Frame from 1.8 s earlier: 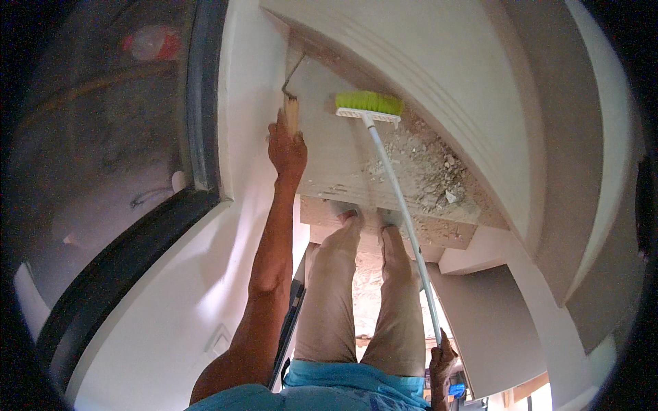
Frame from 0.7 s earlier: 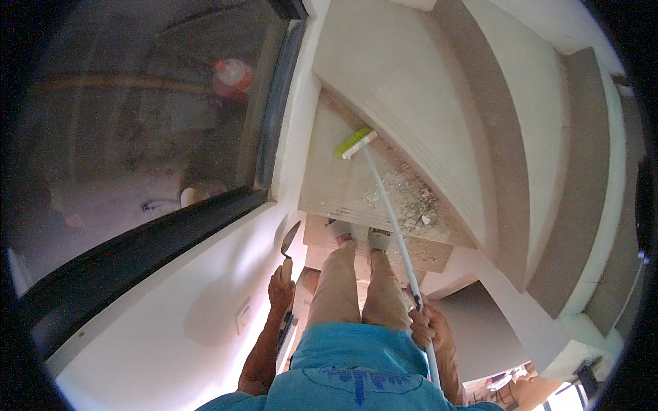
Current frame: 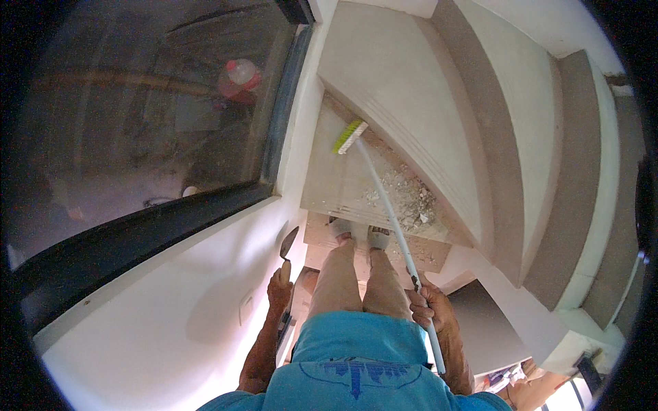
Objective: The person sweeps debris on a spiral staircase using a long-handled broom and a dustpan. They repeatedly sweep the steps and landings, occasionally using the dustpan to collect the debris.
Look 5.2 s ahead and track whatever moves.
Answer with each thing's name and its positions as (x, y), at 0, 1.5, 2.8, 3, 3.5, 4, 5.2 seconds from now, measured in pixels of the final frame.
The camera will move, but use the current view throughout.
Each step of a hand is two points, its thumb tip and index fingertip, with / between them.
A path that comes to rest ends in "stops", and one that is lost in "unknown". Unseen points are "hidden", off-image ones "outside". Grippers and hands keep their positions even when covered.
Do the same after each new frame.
broom with green bristles and white handle: (398, 231) (388, 211) (411, 239) (410, 250) (418, 257) (398, 261) (421, 319)
metal trowel with wooden handle: (286, 258) (285, 288) (289, 298) (290, 295) (286, 279) (286, 268) (285, 261)
left hand: (292, 284)/(280, 268) (291, 312)/(281, 301) (296, 319)/(288, 310) (296, 316)/(287, 306) (286, 298)/(280, 288) (286, 290)/(281, 277) (281, 281)/(279, 268)
right hand: (427, 284)/(410, 271) (424, 278)/(419, 255) (429, 286)/(424, 267) (433, 305)/(425, 284) (434, 307)/(427, 292) (417, 316)/(411, 297) (420, 374)/(419, 354)

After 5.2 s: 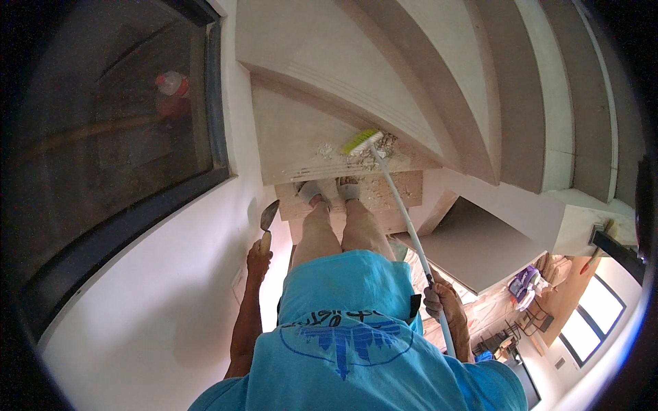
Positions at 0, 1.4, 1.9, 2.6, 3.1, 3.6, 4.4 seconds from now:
broom with green bristles and white handle: (410, 226) (348, 50) (362, 75) (348, 75) (328, 26) (335, 43) (337, 52)
metal trowel with wooden handle: (266, 230) (279, 253) (281, 260) (284, 263) (288, 266) (292, 268) (296, 273)
left hand: (268, 250)/(263, 239) (289, 273)/(280, 265) (292, 277)/(282, 272) (295, 280)/(286, 275) (297, 284)/(290, 278) (303, 286)/(294, 280) (307, 290)/(300, 284)
right hand: (435, 282)/(426, 266) (393, 39)/(368, 35) (420, 52)/(400, 49) (403, 49)/(383, 47) outside/(352, 0) (374, 22)/(366, 24) (386, 37)/(367, 37)

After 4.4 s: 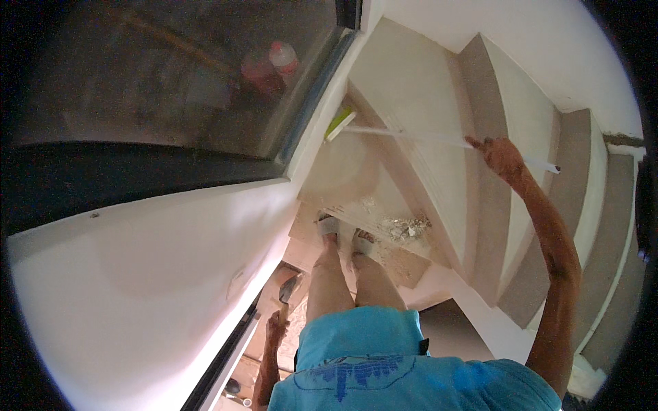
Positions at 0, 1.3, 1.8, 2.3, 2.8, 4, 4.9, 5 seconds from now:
broom with green bristles and white handle: (432, 138) (387, 253) (399, 217) (400, 252) (404, 214) (405, 240) (411, 275) (411, 272)
metal trowel with wooden handle: (285, 302) (289, 311) (288, 313) (289, 318) (285, 311) (283, 300) (283, 262) (283, 260)
left hand: (287, 322)/(283, 312) (293, 329)/(287, 320) (292, 331)/(287, 322) (292, 334)/(289, 325) (289, 329)/(285, 320) (284, 317)/(281, 308) (278, 282)/(277, 270) (278, 280)/(277, 267)
right hand: (483, 151)/(467, 140) (439, 283)/(424, 265) (448, 261)/(435, 241) (458, 296)/(448, 278) (445, 268)/(435, 248) (431, 316)/(432, 292) (415, 329)/(421, 308) (417, 327)/(421, 306)

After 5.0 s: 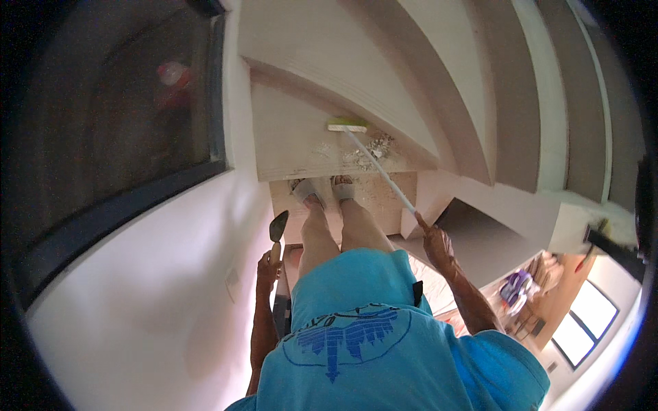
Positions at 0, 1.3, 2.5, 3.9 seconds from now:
broom with green bristles and white handle: (394, 187) (399, 214) (413, 243) (427, 254)
metal trowel with wooden handle: (276, 241) (265, 193) (262, 188) (263, 188)
left hand: (280, 262)/(274, 251) (260, 215)/(258, 203) (260, 208)/(258, 198) (257, 208)/(255, 200)
right hand: (430, 237)/(421, 213) (423, 265)/(419, 241) (434, 293)/(430, 271) (431, 300)/(435, 279)

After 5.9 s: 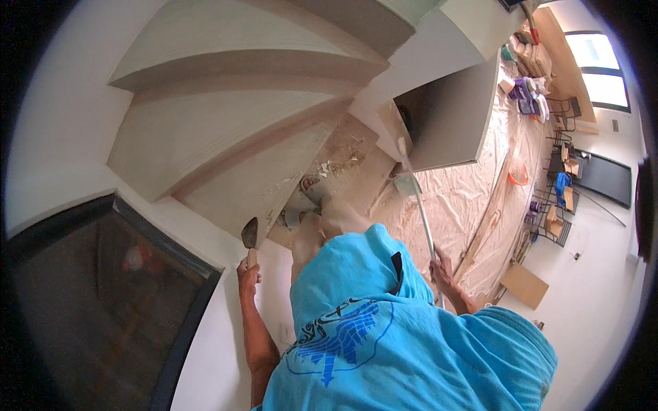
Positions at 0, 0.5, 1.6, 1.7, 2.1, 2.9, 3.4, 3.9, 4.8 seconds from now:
broom with green bristles and white handle: (422, 211) (408, 180) (418, 190) (413, 192) (417, 201) (406, 173) (422, 187) (420, 178) (418, 176)
metal trowel with wooden handle: (251, 247) (236, 246) (222, 240) (219, 237) (225, 242) (222, 246) (221, 248) (221, 232) (221, 229)
left hand: (259, 265)/(251, 257) (243, 265)/(237, 256) (227, 259)/(223, 252) (224, 258)/(219, 250) (229, 263)/(223, 254) (227, 265)/(224, 260) (228, 268)/(222, 261) (227, 256)/(221, 246) (223, 251)/(219, 241)
right hand: (434, 261)/(433, 245) (414, 208)/(415, 189) (421, 223)/(420, 204) (417, 217)/(416, 199) (417, 234)/(418, 217) (402, 187)/(400, 181) (422, 205)/(421, 192) (417, 186)/(415, 185) (418, 207)/(421, 188)

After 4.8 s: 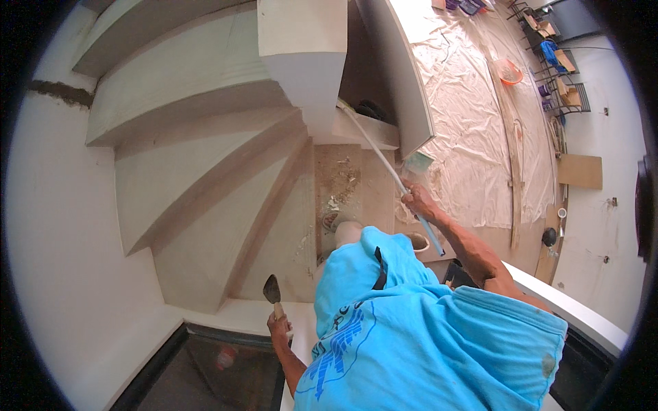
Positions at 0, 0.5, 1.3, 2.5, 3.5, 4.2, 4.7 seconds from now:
broom with green bristles and white handle: (394, 175) (425, 205) (420, 192) (402, 180) (413, 185) (407, 166) (419, 204)
metal trowel with wooden handle: (276, 301) (277, 296) (289, 308) (282, 301) (281, 302) (276, 304) (287, 309)
left hand: (285, 316)/(280, 310) (286, 310)/(281, 306) (298, 320)/(294, 317) (291, 316)/(285, 309) (291, 317)/(284, 311) (287, 320)/(280, 313) (297, 323)/(290, 318)
right hand: (409, 201)/(403, 182) (447, 244)/(441, 220) (443, 237)/(437, 218) (425, 217)/(420, 196) (437, 222)/(429, 203) (422, 199)/(419, 183) (438, 235)/(432, 217)

